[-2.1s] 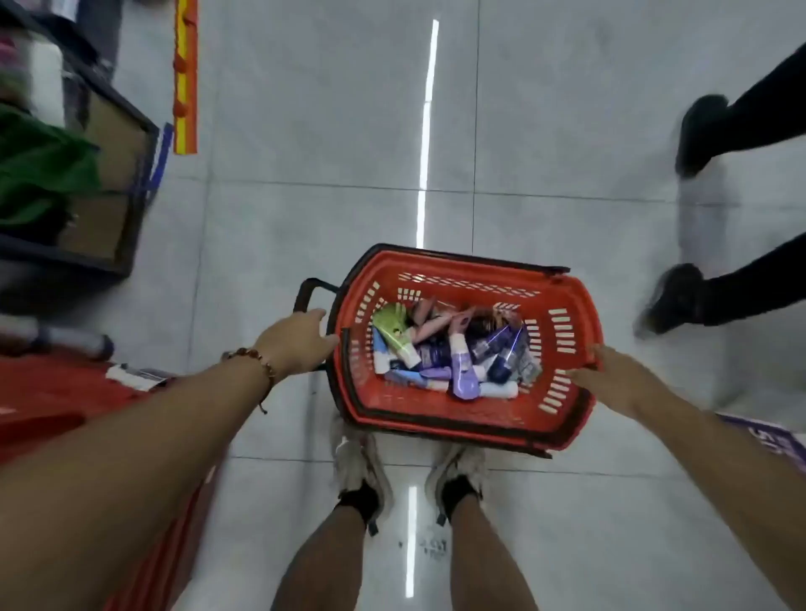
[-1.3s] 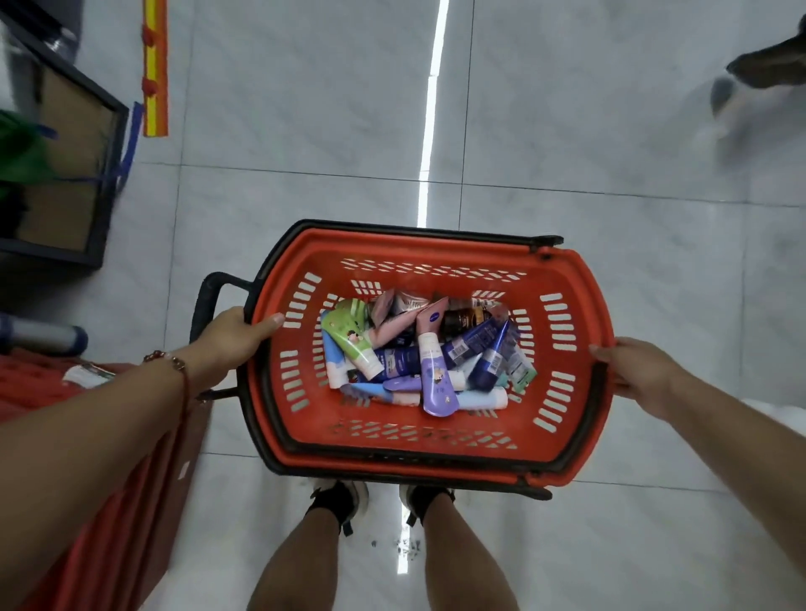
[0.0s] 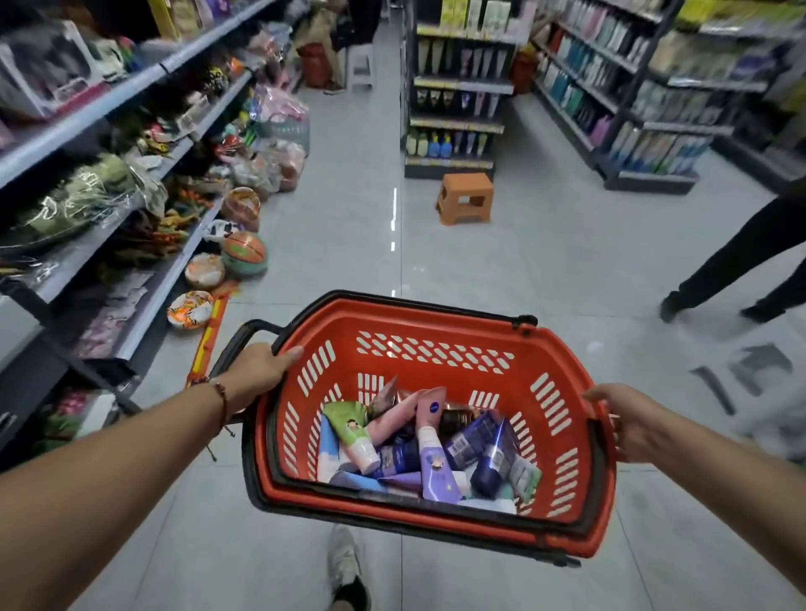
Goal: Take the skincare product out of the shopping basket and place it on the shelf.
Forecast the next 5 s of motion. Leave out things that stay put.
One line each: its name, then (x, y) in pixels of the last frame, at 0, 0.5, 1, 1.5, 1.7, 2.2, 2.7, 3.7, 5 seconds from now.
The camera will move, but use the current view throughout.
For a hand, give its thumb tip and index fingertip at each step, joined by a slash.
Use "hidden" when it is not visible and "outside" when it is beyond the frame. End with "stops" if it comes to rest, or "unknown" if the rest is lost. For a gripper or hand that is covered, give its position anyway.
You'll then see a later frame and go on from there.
red shopping basket: (431, 426) (427, 269) (454, 188) (443, 140) (432, 125) (423, 91) (423, 70) (372, 97) (378, 155)
left hand: (306, 344)/(293, 369) (330, 215)/(317, 237) (378, 158)/(368, 173) (383, 115)/(374, 127) (378, 104)/(371, 114) (378, 73)/(372, 84) (381, 57)/(376, 68) (342, 98)/(345, 109) (372, 143)/(369, 148)
right hand: (579, 402)/(578, 420) (537, 243)/(538, 258) (533, 166)/(533, 174) (507, 121)/(509, 128) (492, 110)/(493, 114) (475, 78)/(477, 78) (467, 55)/(470, 52) (392, 84)/(392, 83) (383, 134)/(381, 136)

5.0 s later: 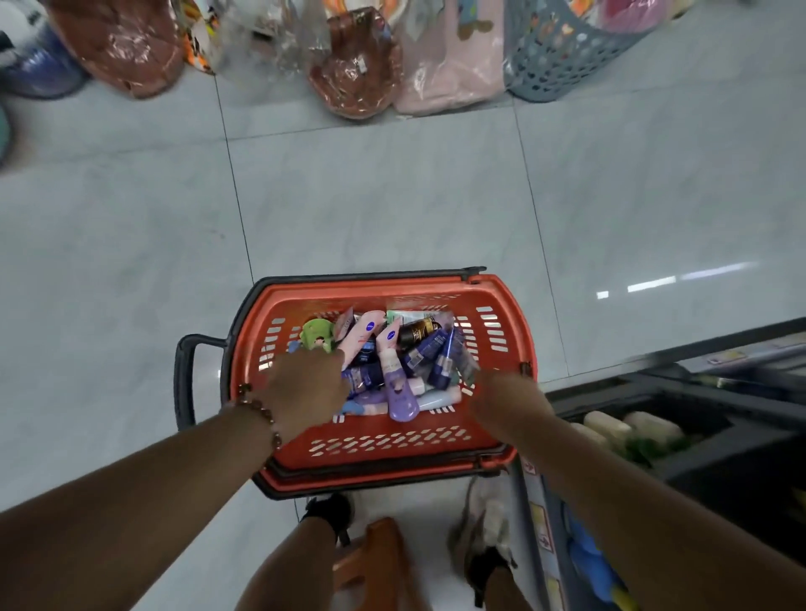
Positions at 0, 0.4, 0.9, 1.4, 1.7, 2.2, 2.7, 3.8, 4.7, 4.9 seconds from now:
purple tube with white cap: (398, 387) (403, 395) (414, 387) (566, 514) outside outside outside outside (612, 603) (622, 586)
dark blue Nivea tube: (445, 360) (441, 355) (440, 360) outside outside outside outside outside stops
left hand: (346, 373)/(335, 359) (399, 404)/(401, 386) (407, 409)/(404, 389) (591, 568)/(576, 555) outside outside outside outside outside outside
right hand: (469, 391)/(473, 374) (437, 368)/(452, 355) (431, 359)/(432, 355) outside outside outside outside outside outside (611, 592)/(618, 596)

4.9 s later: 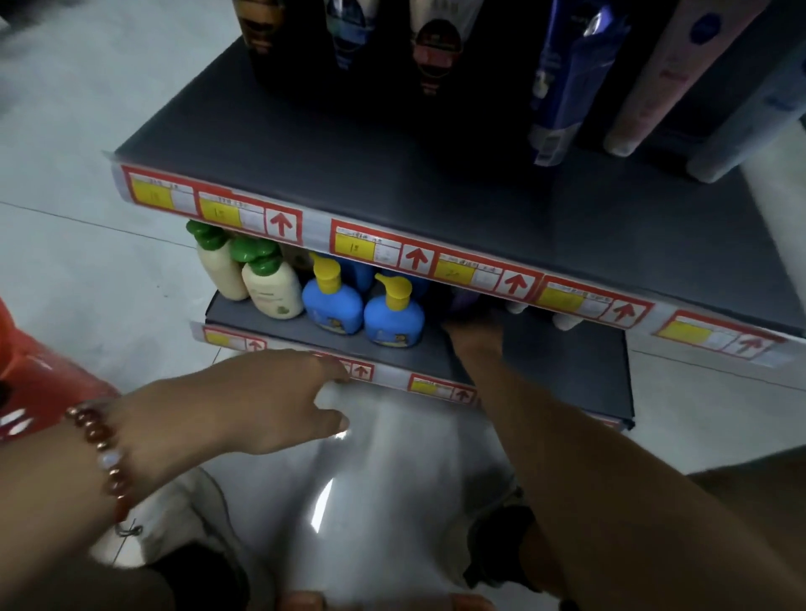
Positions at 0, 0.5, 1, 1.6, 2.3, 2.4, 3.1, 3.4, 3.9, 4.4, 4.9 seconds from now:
dark blue Nivea tube: hidden hidden hidden outside outside outside (367, 314) (445, 409) (630, 195) (554, 154) (561, 143)
pink Nivea tube: outside outside outside outside outside outside (267, 294) (377, 337) (440, 253) (412, 247) (466, 309)
left hand: (356, 417)/(358, 370) (280, 418)/(276, 375) outside outside outside outside (347, 233)/(362, 248) (457, 299)/(434, 289) (507, 213)/(480, 213) (479, 210)/(454, 202) (524, 280)/(506, 261)
right hand: (441, 315)/(460, 310) (437, 331)/(463, 330) (43, 445)/(70, 386) outside outside outside (326, 217)/(289, 258) (423, 308)/(389, 355) (592, 212)/(603, 192) (520, 164)/(549, 149) (471, 350)/(468, 308)

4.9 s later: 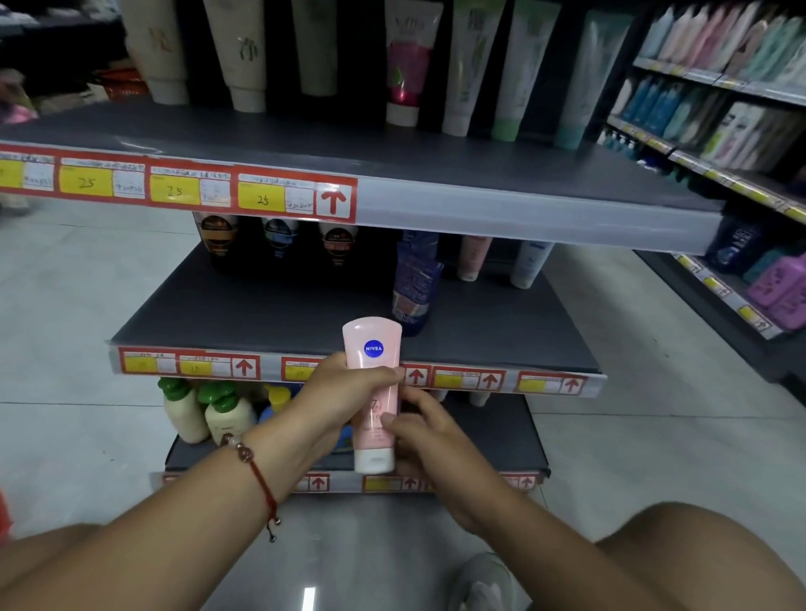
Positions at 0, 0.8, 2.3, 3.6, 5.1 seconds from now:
pink Nivea tube: (373, 394) (457, 363) (481, 267) stops
pink Nivea tube: hidden hidden hidden outside (95, 368)
black and silver tube: hidden hidden hidden outside (192, 437)
left hand: (405, 371)/(395, 362) (468, 337)/(464, 348) (252, 423)/(256, 388) outside (138, 348)/(167, 375)
right hand: (381, 419)/(377, 395) (473, 387)/(437, 383) (382, 376)/(400, 329) outside (197, 406)/(192, 463)

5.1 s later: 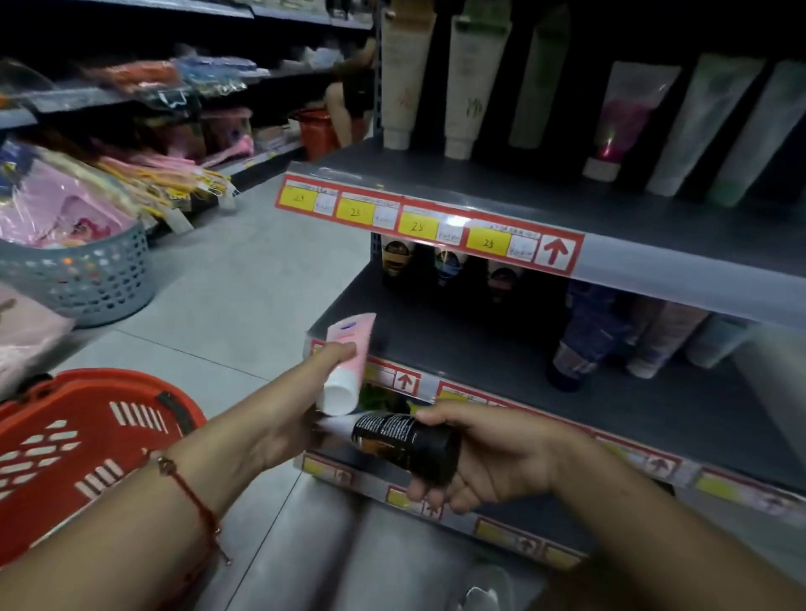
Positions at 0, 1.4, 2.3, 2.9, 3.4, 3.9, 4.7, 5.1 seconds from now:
pink Nivea tube: (345, 363) (311, 331) (655, 403) (690, 362) stops
black and silver tube: (393, 441) (379, 272) stops
purple tube with white cap: hidden hidden hidden hidden hidden hidden outside (82, 580)
left hand: (358, 351)/(370, 377) (332, 327)/(341, 349) (624, 425)/(618, 461) (533, 440)/(524, 441) (443, 467)/(430, 452) outside outside outside/(25, 605)
right hand: (411, 416)/(396, 465) (370, 296)/(387, 286) (656, 390)/(612, 394) (651, 385)/(677, 370) (569, 434)/(587, 380) (76, 572)/(79, 525) (102, 606)/(111, 573) (85, 569)/(101, 532)

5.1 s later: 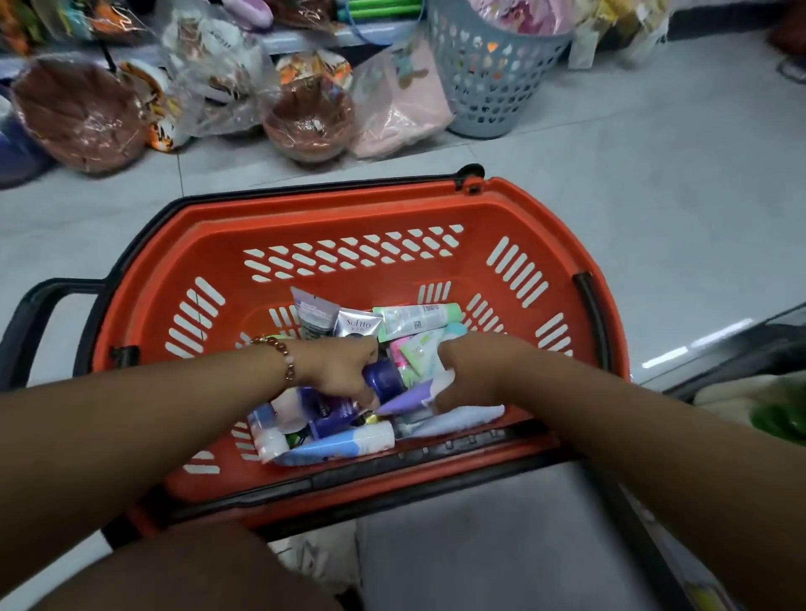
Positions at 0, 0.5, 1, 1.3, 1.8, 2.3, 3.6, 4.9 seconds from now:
purple tube with white cap: (414, 397) outside outside outside outside outside hidden hidden
dark blue Nivea tube: (368, 388) (696, 402) hidden hidden outside outside hidden hidden
left hand: (377, 406)/(368, 371) (727, 355)/(715, 322) outside outside outside outside unknown
right hand: (428, 398)/(444, 367) outside unknown

